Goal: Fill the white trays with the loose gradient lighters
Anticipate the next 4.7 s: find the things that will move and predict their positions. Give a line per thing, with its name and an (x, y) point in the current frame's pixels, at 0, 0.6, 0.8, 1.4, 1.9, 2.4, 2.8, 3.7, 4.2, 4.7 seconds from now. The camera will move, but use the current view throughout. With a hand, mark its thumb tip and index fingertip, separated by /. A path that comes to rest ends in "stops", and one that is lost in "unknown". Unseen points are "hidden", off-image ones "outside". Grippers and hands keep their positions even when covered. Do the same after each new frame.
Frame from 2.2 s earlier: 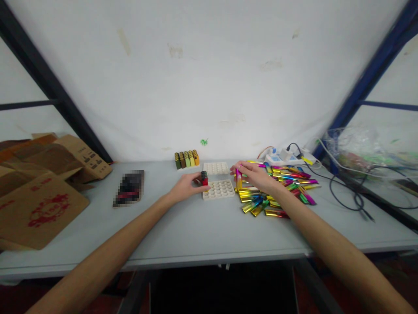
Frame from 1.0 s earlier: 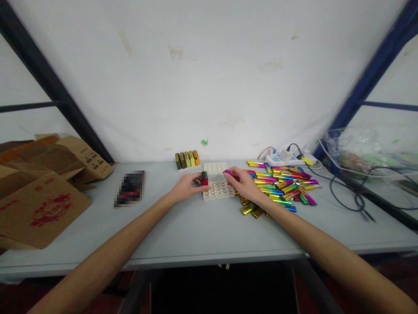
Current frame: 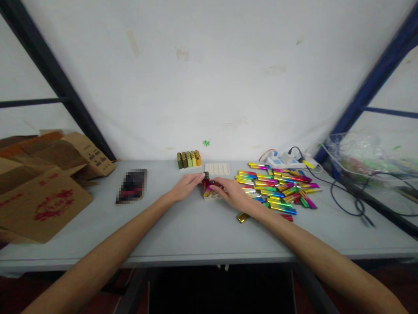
silver-gold gradient lighter: hidden hidden hidden (242, 177) (239, 168) (236, 173) (233, 175) (234, 175) (216, 186) (209, 192)
left hand: (205, 175)/(207, 184) (205, 175)/(206, 184) (208, 180)/(208, 184) (212, 187)/(209, 183) (212, 187)/(209, 183) (212, 188)/(208, 183) (212, 188)/(209, 183) (212, 188)/(209, 183) (209, 190)/(211, 181) (208, 188)/(211, 183)
right hand: (211, 188)/(210, 189) (209, 189)/(211, 189) (209, 190)/(213, 190) (240, 182)/(241, 181) (237, 171)/(235, 166) (231, 174)/(237, 178) (228, 174)/(231, 181) (226, 175)/(232, 182) (220, 183)/(221, 188) (211, 191)/(212, 193)

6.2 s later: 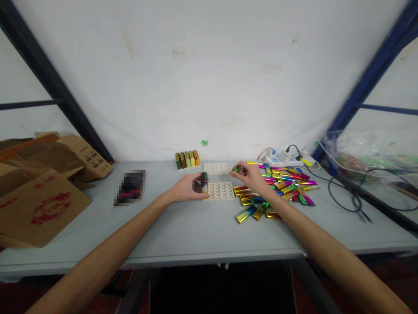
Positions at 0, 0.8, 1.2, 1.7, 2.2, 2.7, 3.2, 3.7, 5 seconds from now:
green-gold gradient lighter: (238, 170) (234, 176) (234, 176) (222, 180) (214, 180) stops
blue-gold gradient lighter: hidden hidden hidden (246, 173) (246, 173) (246, 173) (243, 172) (235, 172) (234, 174)
right hand: (230, 172)/(234, 173) (224, 174)/(236, 183) (225, 173)/(234, 183) (220, 175)/(225, 183) (214, 183)/(216, 185) (219, 180)/(218, 180) (247, 173)/(245, 171) (232, 169)/(240, 176) (233, 164)/(226, 176)

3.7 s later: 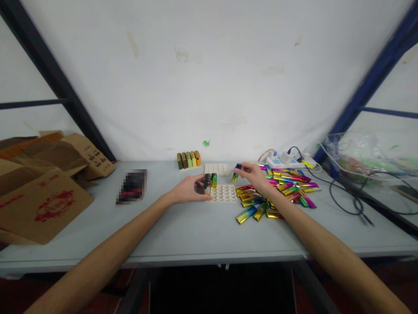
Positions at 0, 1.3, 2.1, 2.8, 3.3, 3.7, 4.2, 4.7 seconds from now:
blue-gold gradient lighter: (236, 173) (236, 175) (219, 183) (214, 183) stops
red-gold gradient lighter: (248, 170) (248, 170) (248, 170) (248, 170) (248, 169) (244, 168) (241, 172) (231, 178)
right hand: (234, 170)/(241, 176) (234, 165)/(227, 177) (220, 179)/(223, 186) (213, 186)/(217, 188) (250, 172)/(251, 170) (244, 163)/(244, 159) (236, 165)/(235, 162) (226, 171)/(225, 172)

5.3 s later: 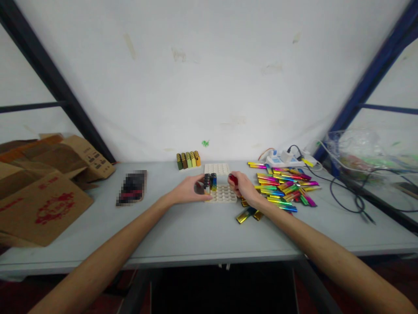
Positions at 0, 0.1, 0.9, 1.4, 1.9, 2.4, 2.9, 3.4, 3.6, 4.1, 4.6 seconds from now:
red-gold gradient lighter: (233, 179) (233, 179) (226, 185) (217, 186) stops
red-gold gradient lighter: hidden hidden hidden hidden (251, 187) (245, 187) (242, 177) (234, 180) (231, 179) (235, 177) (231, 175)
right hand: (231, 174)/(234, 184) (231, 175)/(235, 184) (221, 178)/(223, 183) (216, 184)/(219, 188) (211, 190)/(219, 193) (247, 186)/(248, 186) (241, 177)/(243, 175) (232, 172)/(230, 173) (227, 173)/(226, 178) (229, 177)/(237, 185) (227, 173)/(230, 182)

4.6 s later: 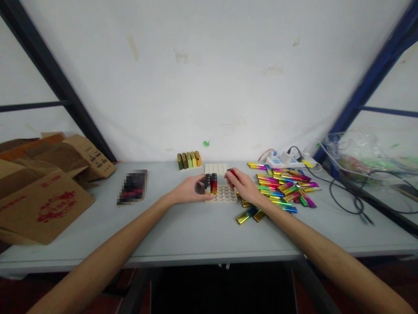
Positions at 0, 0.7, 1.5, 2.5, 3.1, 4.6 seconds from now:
red-gold gradient lighter: (232, 175) (219, 189) (214, 189) stops
green-gold gradient lighter: hidden (255, 187) (249, 184) (245, 170) (244, 171) (216, 193)
right hand: (228, 174)/(230, 182) (215, 190)/(220, 193) (241, 184)/(243, 186) (238, 172)/(240, 174) (236, 168)/(243, 181) (213, 194)/(217, 194)

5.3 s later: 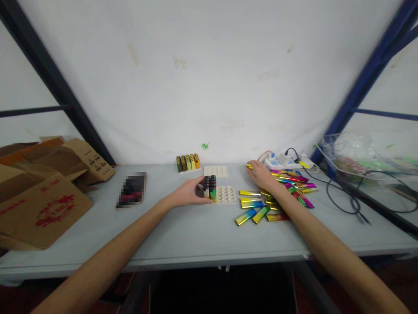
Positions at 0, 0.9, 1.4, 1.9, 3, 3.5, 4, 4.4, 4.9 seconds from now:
silver-gold gradient lighter: (251, 167) (246, 167) (235, 174) (236, 176) (231, 176) (224, 183) (221, 183) stops
right hand: (247, 170)/(246, 165) (243, 170)/(241, 168) (231, 175)/(234, 175) (232, 169)/(233, 178) (230, 171)/(227, 178) (224, 179)/(225, 178) (221, 184)/(221, 179) (233, 178)/(229, 176) (244, 171)/(243, 171)

